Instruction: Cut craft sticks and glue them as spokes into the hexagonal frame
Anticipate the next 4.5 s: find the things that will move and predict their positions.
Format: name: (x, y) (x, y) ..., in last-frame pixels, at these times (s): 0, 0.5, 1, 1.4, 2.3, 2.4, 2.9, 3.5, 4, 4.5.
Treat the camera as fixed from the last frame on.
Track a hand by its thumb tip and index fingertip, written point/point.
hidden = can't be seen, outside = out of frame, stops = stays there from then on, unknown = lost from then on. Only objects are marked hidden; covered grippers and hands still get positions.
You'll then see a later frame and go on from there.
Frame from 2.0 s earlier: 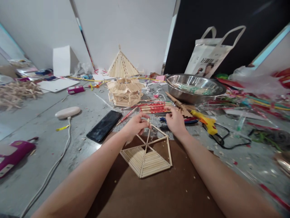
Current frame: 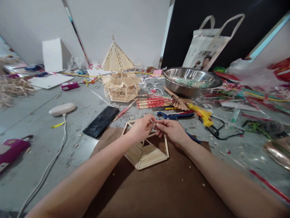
short wooden stick piece: (155, 122) (156, 124) (155, 124) (156, 124) (156, 130) (157, 131) (158, 129) (151, 122) (149, 118) (150, 117)
left hand: (154, 124)/(155, 123) (155, 125)/(155, 125) (157, 125)/(156, 124) (158, 124)/(156, 124) (156, 129)/(157, 127) (157, 131)/(158, 128) (158, 126)/(158, 127) (152, 118)/(150, 123) (150, 118)/(147, 122) (152, 116)/(149, 119)
right hand: (156, 125)/(154, 125) (156, 125)/(155, 125) (157, 125)/(156, 125) (158, 125)/(157, 126) (157, 130)/(155, 132) (159, 129)/(157, 130) (169, 120)/(170, 127) (166, 125)/(162, 126) (188, 201)/(169, 174) (191, 162)/(180, 142)

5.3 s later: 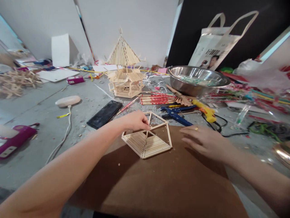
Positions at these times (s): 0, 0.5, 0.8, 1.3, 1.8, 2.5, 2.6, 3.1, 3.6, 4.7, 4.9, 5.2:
blue pipe cutter: (179, 118) (179, 118) (179, 118) (179, 118) (179, 118) (179, 118) (179, 118) (179, 118) (177, 111) (191, 99) (191, 99) (194, 98)
short wooden stick piece: (149, 130) (150, 135) (150, 135) (150, 134) (152, 134) (151, 134) (151, 134) (152, 134) (154, 119) (154, 110) (157, 111) (160, 116)
left hand: (149, 128)/(147, 129) (152, 135)/(152, 136) (151, 136)/(151, 137) (152, 136)/(151, 137) (151, 135)/(152, 137) (150, 136)/(152, 137) (150, 136)/(152, 137) (152, 135)/(152, 136) (155, 121)/(154, 121) (156, 113)/(155, 116) (157, 112)/(156, 115) (160, 116)/(159, 119)
right hand: (185, 140)/(179, 133) (160, 125)/(157, 125) (160, 126)/(157, 126) (160, 127)/(157, 126) (161, 134)/(154, 135) (161, 135)/(154, 137) (161, 135)/(154, 137) (165, 127)/(159, 126) (177, 116)/(180, 115) (181, 111)/(183, 109) (183, 110)/(183, 109) (183, 113)/(184, 112)

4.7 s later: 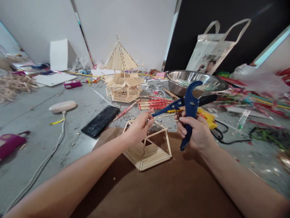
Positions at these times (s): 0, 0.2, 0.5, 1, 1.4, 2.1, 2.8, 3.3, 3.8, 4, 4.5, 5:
blue pipe cutter: (189, 108) (190, 108) (193, 108) (169, 122) (166, 125) (165, 126) (164, 126) (163, 126) (164, 126) (163, 126) (169, 121) (163, 126)
short wooden stick piece: (152, 117) (154, 118) (157, 123) (156, 119) (156, 124) (155, 125) (154, 125) hidden hidden hidden (154, 121) (152, 124)
left hand: (153, 120)/(153, 123) (154, 119)/(153, 122) (158, 124)/(157, 127) (155, 120)/(153, 122) (157, 123)/(155, 126) (154, 126)/(154, 129) (157, 125)/(155, 131) (157, 125)/(154, 130) (154, 128)/(154, 132) (155, 127)/(155, 132) (155, 124)/(153, 126) (151, 126)/(153, 127)
right hand: (179, 118)/(181, 116) (182, 118)/(181, 116) (182, 121)/(183, 120) (169, 130)/(167, 117) (167, 133)/(165, 121) (167, 133)/(166, 124) (169, 134)/(168, 126) (170, 133)/(170, 127) (170, 133)/(167, 124) (169, 133)/(168, 127) (171, 128)/(171, 118) (167, 133)/(166, 122)

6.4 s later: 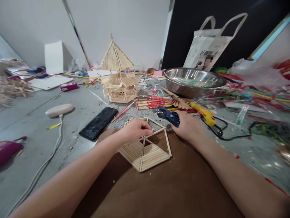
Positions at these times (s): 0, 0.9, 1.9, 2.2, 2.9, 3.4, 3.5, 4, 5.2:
blue pipe cutter: (169, 116) (166, 120) (165, 121) (165, 121) (165, 121) (165, 121) (164, 121) (165, 121) (183, 129)
yellow hot glue gun: (206, 113) (206, 113) (206, 113) (206, 113) (206, 113) (206, 113) (206, 113) (206, 113) (200, 108)
short wooden stick piece: (152, 130) (147, 144) (147, 143) (147, 142) (148, 142) (148, 142) (148, 142) (147, 141) (149, 123)
left hand: (152, 132)/(152, 134) (151, 144)/(148, 145) (149, 143)/(149, 146) (149, 143)/(149, 144) (150, 144)/(148, 144) (150, 144)/(148, 144) (149, 144)/(148, 145) (149, 142)/(143, 145) (152, 123)/(149, 126)
right hand: (173, 123)/(176, 113) (171, 126)/(172, 115) (170, 126)/(171, 116) (170, 126)/(171, 117) (170, 126)/(171, 117) (170, 126)/(170, 116) (170, 126)/(170, 116) (170, 126)/(170, 116) (204, 108)/(209, 112)

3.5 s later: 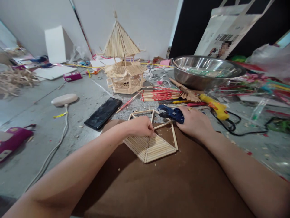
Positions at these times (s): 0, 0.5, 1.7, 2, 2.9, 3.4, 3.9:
blue pipe cutter: (173, 113) (173, 113) (194, 122) stops
yellow hot glue gun: (217, 107) (217, 107) (212, 101) (219, 101) (190, 110) (183, 119) (183, 120)
short wooden stick piece: (153, 134) (153, 134) (156, 115) (154, 112) (149, 108) stops
left hand: (155, 136)/(153, 137) (155, 134)/(149, 137) (159, 114)/(155, 118) (157, 111)/(154, 114) (151, 103)/(144, 110) (151, 104)/(147, 109) (151, 104)/(147, 109)
right hand: (177, 119)/(178, 109) (177, 119)/(178, 109) (217, 101)/(222, 106) (224, 101)/(227, 103) (178, 118)/(178, 114) (175, 124)/(176, 122) (176, 124)/(177, 122)

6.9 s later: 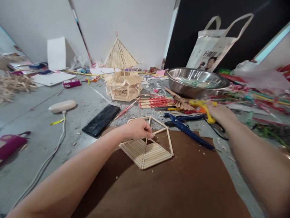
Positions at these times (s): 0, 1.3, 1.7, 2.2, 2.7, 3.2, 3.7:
short wooden stick piece: (152, 136) (149, 141) stops

